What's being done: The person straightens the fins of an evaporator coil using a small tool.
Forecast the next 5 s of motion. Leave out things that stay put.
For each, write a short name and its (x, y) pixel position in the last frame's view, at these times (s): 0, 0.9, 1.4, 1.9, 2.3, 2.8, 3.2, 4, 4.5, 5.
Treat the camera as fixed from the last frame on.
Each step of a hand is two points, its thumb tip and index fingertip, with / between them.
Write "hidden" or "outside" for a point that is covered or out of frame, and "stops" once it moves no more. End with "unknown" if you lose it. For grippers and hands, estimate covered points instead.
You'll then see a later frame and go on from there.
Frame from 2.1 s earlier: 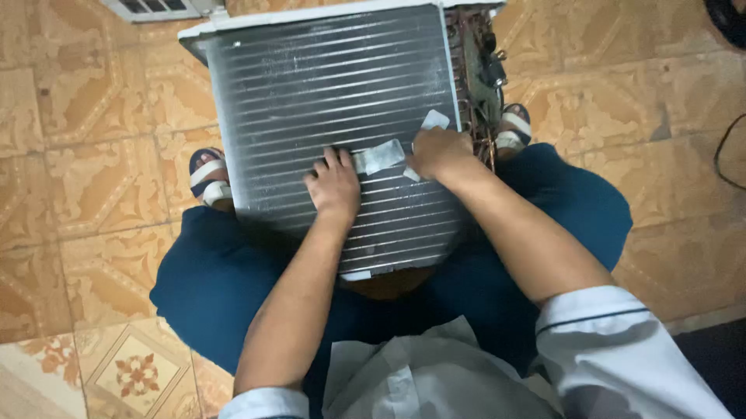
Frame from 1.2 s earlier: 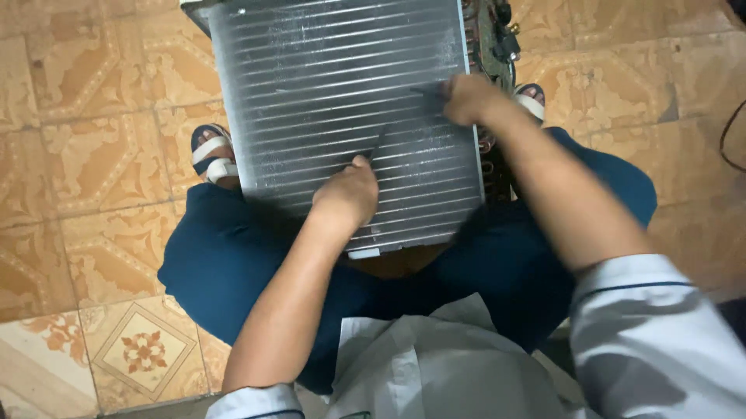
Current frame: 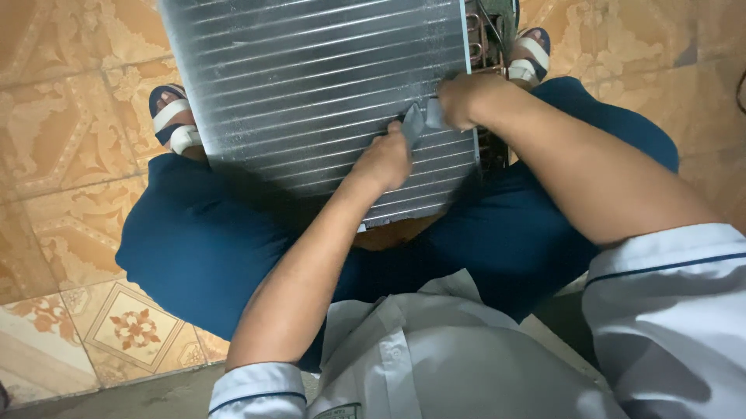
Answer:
flat metal strip tool: (436, 112) (432, 111) (429, 113) (427, 118) stops
left hand: (397, 156)/(392, 132) (404, 165)/(397, 147) (402, 163)/(395, 142) (406, 170)/(395, 149) (407, 167)/(397, 147) (401, 169)/(394, 147) (402, 169)/(395, 141) (399, 163)/(394, 142) (406, 162)/(403, 142) (406, 157)/(406, 137)
right hand: (449, 119)/(466, 116) (445, 124)/(459, 121) (446, 125)/(456, 124) (444, 128)/(454, 127) stops

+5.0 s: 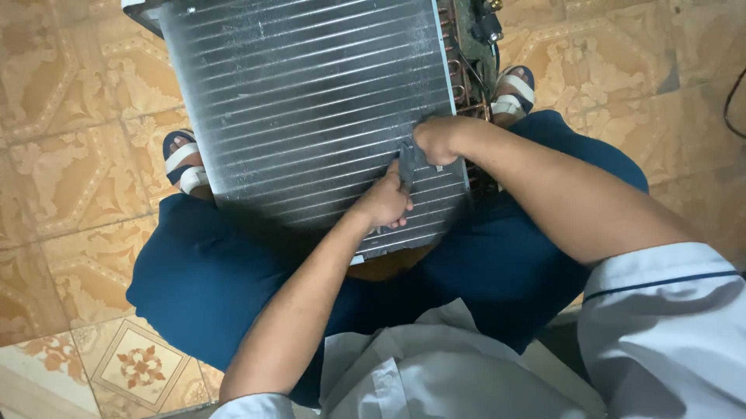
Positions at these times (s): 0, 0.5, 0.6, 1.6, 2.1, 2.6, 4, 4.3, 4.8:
flat metal blade tool: (406, 166) (409, 166) (408, 166) (397, 144) stops
flat metal strip tool: (417, 150) (419, 152) (418, 151) (416, 124) stops
left hand: (403, 185)/(402, 166) (405, 185)/(400, 165) (405, 186)/(401, 164) (398, 174)/(392, 143) (394, 168)/(389, 142) (391, 173)/(387, 144) stops
right hand: (438, 155)/(443, 158) (435, 163)/(441, 160) (437, 162)/(441, 160) (447, 138)/(425, 112) (449, 140)/(433, 122) (447, 141)/(438, 130) (444, 143)/(442, 146) stops

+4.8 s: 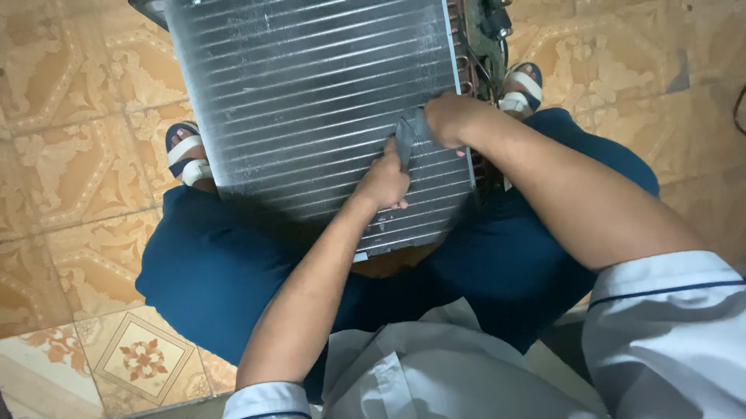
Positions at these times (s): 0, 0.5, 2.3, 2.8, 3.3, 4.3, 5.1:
right hand: (451, 135)/(450, 138) (455, 134)/(455, 137) (448, 133)/(452, 140) (450, 135)/(454, 140) (448, 132)/(451, 138) (444, 138)/(447, 141) (437, 140)/(443, 148)

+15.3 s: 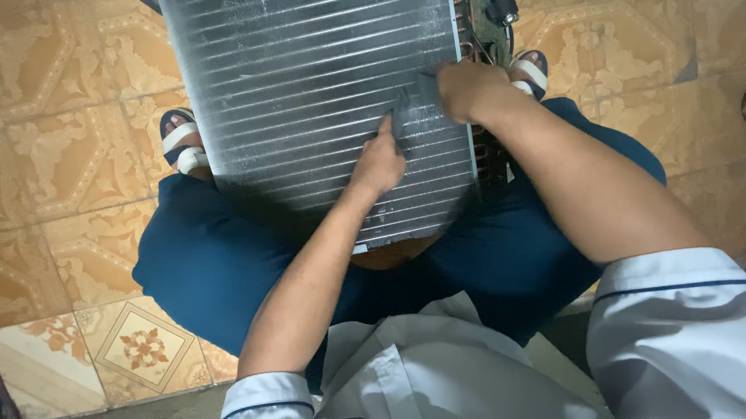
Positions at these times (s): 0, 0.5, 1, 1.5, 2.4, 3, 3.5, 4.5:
flat metal blade tool: (399, 115) (399, 114) (405, 111) (409, 112) (407, 109) (407, 112) (409, 110) (414, 110)
left hand: (391, 156)/(384, 114) (392, 152)/(386, 114) (399, 147)/(396, 110) (406, 154)/(391, 116) (406, 148)/(395, 112) (406, 152)/(397, 113) (410, 149)/(396, 113) (421, 147)/(400, 115)
right hand: (468, 104)/(459, 97) (469, 107)/(453, 99) (467, 106)/(463, 109) (465, 108)/(459, 114) stops

